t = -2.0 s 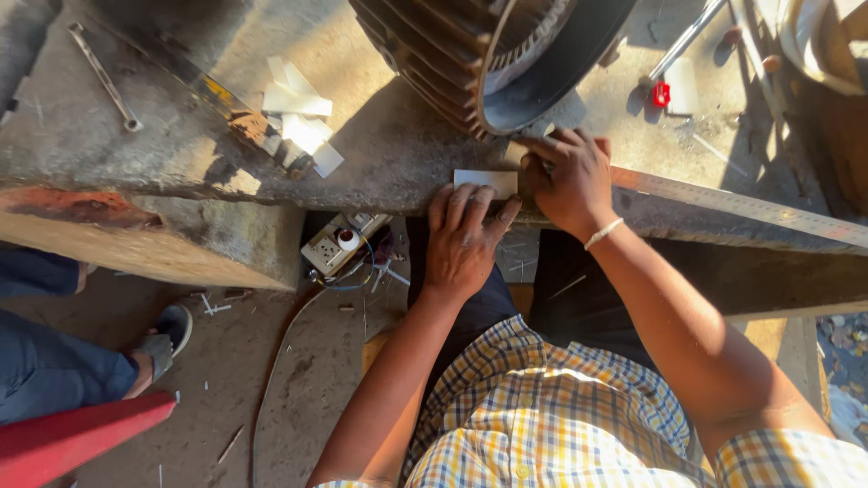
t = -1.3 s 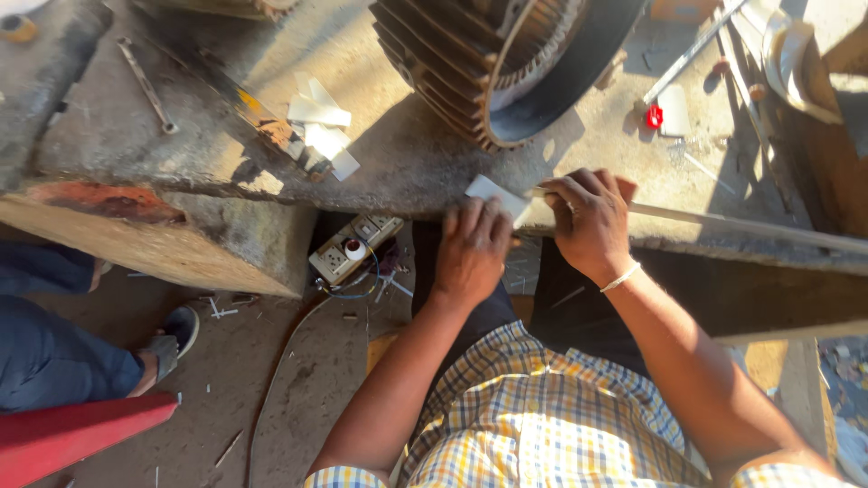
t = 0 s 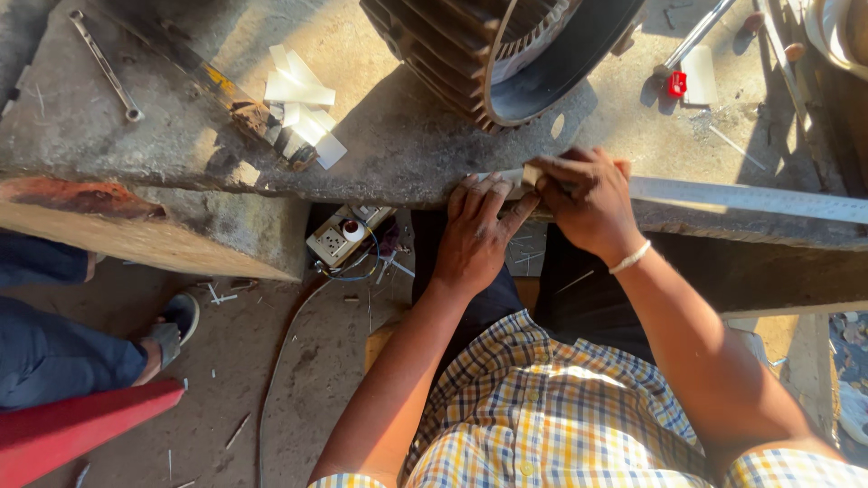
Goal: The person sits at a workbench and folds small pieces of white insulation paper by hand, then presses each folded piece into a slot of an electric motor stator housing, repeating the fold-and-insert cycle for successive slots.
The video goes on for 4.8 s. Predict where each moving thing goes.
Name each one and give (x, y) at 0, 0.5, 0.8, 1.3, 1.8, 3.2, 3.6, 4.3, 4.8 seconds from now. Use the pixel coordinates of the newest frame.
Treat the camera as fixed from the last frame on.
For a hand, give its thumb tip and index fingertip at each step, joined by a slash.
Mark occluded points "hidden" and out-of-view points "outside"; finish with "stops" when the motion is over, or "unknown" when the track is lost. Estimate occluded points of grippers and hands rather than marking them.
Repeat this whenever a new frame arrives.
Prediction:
long steel ruler: (743, 198) (757, 180) (767, 199) (704, 207) (664, 198) stops
white insulation paper piece: (498, 183) (499, 181) (500, 177) (502, 232) (515, 245) (545, 40) (540, 41) (546, 44) hidden
left hand: (505, 214)/(534, 190) (511, 218)/(527, 191) (508, 211)/(510, 186) (497, 239)/(507, 229) (502, 248)/(493, 240) (524, 255)/(528, 229) (526, 262)/(533, 238) stops
right hand: (543, 183)/(533, 163) (538, 167)/(528, 147) (540, 210)/(525, 191) (472, 181)/(460, 144) (514, 227)/(504, 232) (549, 47)/(555, 40) (547, 46)/(552, 36) (546, 63)/(556, 64) (538, 52)/(547, 52)

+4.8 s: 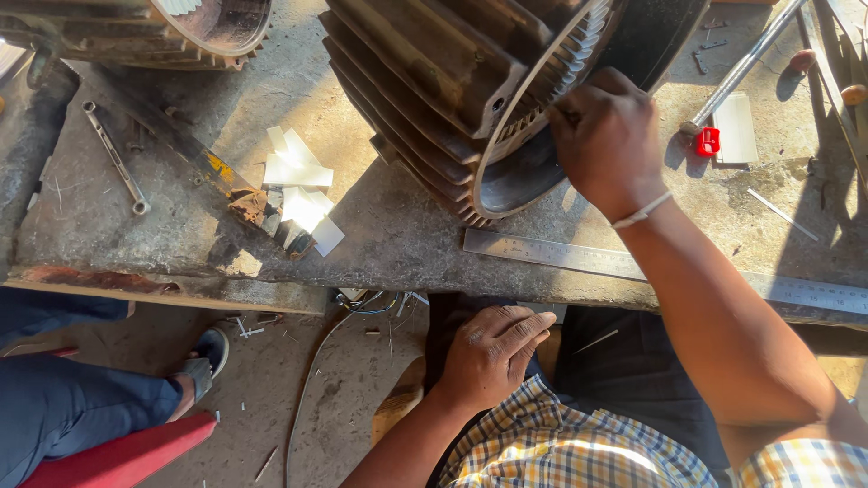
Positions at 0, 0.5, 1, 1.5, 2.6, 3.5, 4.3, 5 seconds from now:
white insulation paper piece: (734, 129) (734, 129) (734, 129) (727, 125) (561, 351) (552, 367) (543, 342) (540, 368)
left hand: (544, 338)/(550, 317) (546, 340)/(551, 321) (539, 333)/(548, 317) (542, 331)/(549, 319) (552, 322)/(551, 303) (545, 339)/(543, 327) (540, 332)/(543, 323) (539, 363)/(539, 360)
right hand: (551, 112)/(561, 112) (554, 107)/(555, 111) (559, 117)/(565, 97) (715, 130)/(760, 99) (567, 323)/(562, 316) (564, 335)/(558, 326) (561, 333)/(554, 326) (567, 367)/(556, 366)

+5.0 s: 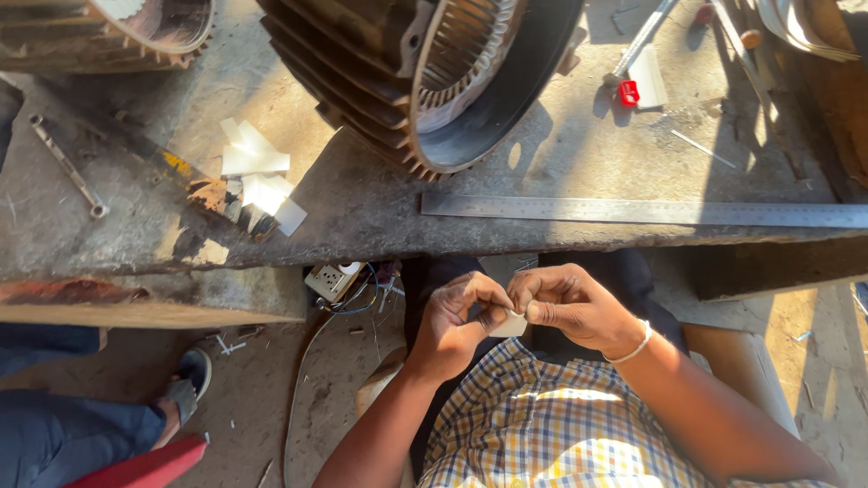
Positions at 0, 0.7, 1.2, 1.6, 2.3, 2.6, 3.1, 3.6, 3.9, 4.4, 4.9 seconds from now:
long steel ruler: (651, 213) (651, 213) (651, 213) (651, 213) (651, 213) (651, 213) (651, 213) (651, 213) (651, 213) (651, 213) (671, 219)
white insulation paper piece: (509, 323) (483, 309) (509, 312) (519, 315) (520, 322) (523, 319) (509, 306) (510, 315) (510, 315) (516, 323) (448, 267)
left hand: (507, 318)/(506, 314) (471, 287)/(466, 284) (506, 297)/(505, 271) (507, 295)/(506, 281) (508, 299)/(507, 286) (514, 301)/(506, 287) (504, 300)/(502, 291) (502, 298)/(503, 293) (504, 298)/(505, 294) (517, 320)/(512, 316) (442, 269)/(437, 274)
right hand: (532, 316)/(523, 318) (499, 340)/(490, 318) (526, 295)/(521, 273) (523, 295)/(515, 290) (525, 297)/(519, 285) (526, 292)/(522, 281) (520, 297)/(516, 293) (526, 286)/(519, 284) (532, 286)/(522, 283) (534, 302)/(529, 295) (481, 271)/(476, 207)

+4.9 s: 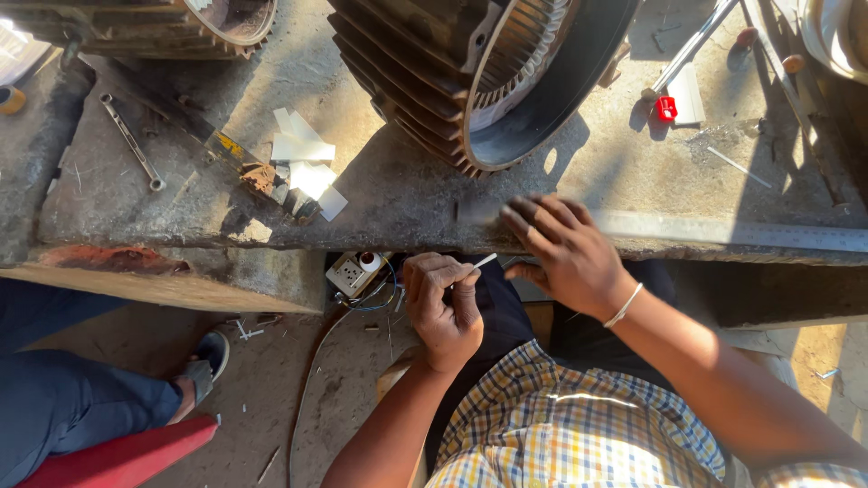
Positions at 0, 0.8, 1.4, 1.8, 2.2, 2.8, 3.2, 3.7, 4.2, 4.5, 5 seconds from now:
long steel ruler: (705, 233) (785, 218) (760, 213) (773, 206) (788, 217) (810, 215) (809, 220) (798, 224) (809, 213) (798, 220) (752, 222)
white insulation paper piece: (481, 263) (509, 217) (519, 214) (517, 209) (519, 201) (521, 211) (527, 210) (527, 209) (527, 202) (526, 201) (547, 254)
left hand: (473, 266)/(468, 270) (548, 258)/(542, 229) (533, 253)/(554, 227) (533, 246)/(545, 215) (536, 245)/(530, 205) (520, 249)/(532, 222) (562, 264)/(555, 216) (537, 243)/(562, 212) (533, 236)/(558, 207) (543, 245)/(535, 200) (534, 271)/(545, 248)
right hand: (508, 273)/(509, 210) (580, 202)/(571, 186) (564, 199)/(550, 183) (558, 193)/(544, 178) (569, 234)/(553, 217) (584, 192)/(577, 184) (576, 202)/(563, 182) (572, 213)/(559, 197) (565, 188)/(554, 173) (570, 213)/(557, 197) (531, 211)/(513, 177)

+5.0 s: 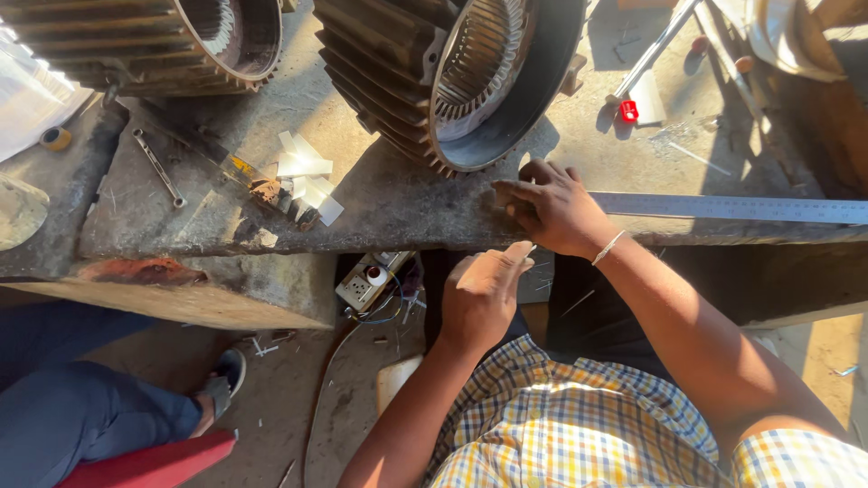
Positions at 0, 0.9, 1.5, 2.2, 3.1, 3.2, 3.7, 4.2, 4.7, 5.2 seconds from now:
long steel ruler: (712, 207) (686, 206) stops
white insulation paper piece: (528, 249) (522, 264) (537, 120) (504, 94) hidden hidden hidden hidden hidden hidden
white insulation paper piece: (646, 99) (646, 99) (646, 99) (646, 99) (646, 99) (646, 99) (646, 99) (646, 99) (653, 100) (633, 148)
left hand: (518, 267)/(525, 244) (517, 284)/(508, 252) (514, 263)/(498, 234) (510, 258)/(511, 235) (509, 259)/(510, 235) (506, 259)/(507, 235) (505, 264)/(509, 240) (502, 266)/(506, 243) (503, 259)/(505, 237) (514, 267)/(510, 242)
right hand: (515, 214)/(496, 183) (517, 291)/(508, 248) (517, 128)/(530, 105) (504, 96)/(511, 90) (503, 106)/(512, 108) (494, 102)/(502, 103) (492, 102)/(495, 97) (559, 90)/(549, 73) (634, 97)/(662, 73) (655, 154)/(648, 100)

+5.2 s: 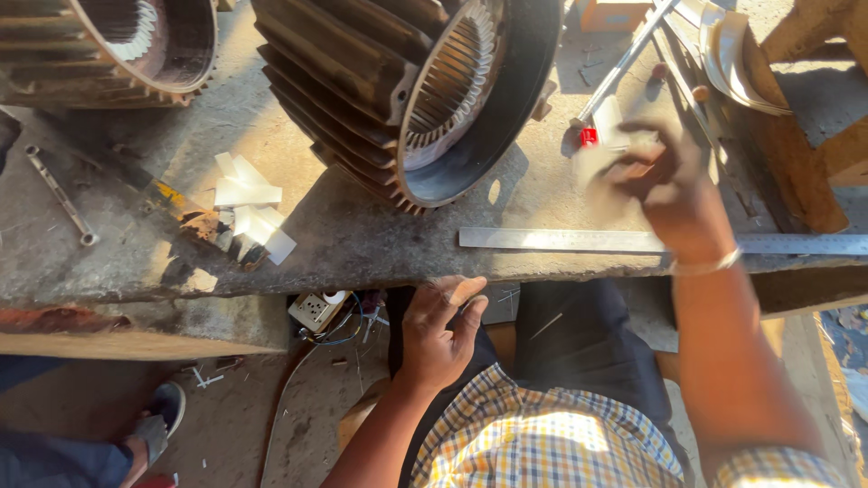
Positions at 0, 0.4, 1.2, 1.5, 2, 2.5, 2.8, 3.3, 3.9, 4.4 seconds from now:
white insulation paper piece: (601, 176) (503, 333) (509, 341) (512, 347) (510, 340) (500, 333) (504, 341) (501, 341) (502, 343) (538, 315)
left hand: (485, 301)/(481, 277) (490, 310)/(487, 287) (498, 319)/(496, 306) (502, 321)/(499, 309) (502, 319)/(498, 308) (498, 324)/(496, 316) (496, 321)/(498, 313) (493, 317)/(496, 311) (498, 328)/(494, 324) (492, 318)/(496, 296)
right hand: (623, 183)/(616, 129) (510, 311)/(506, 294) (518, 320)/(509, 299) (517, 320)/(512, 307) (517, 310)/(513, 305) (513, 312)/(508, 311) (525, 314)/(511, 312) (523, 310)/(511, 308) (526, 335)/(518, 329) (543, 298)/(544, 272)

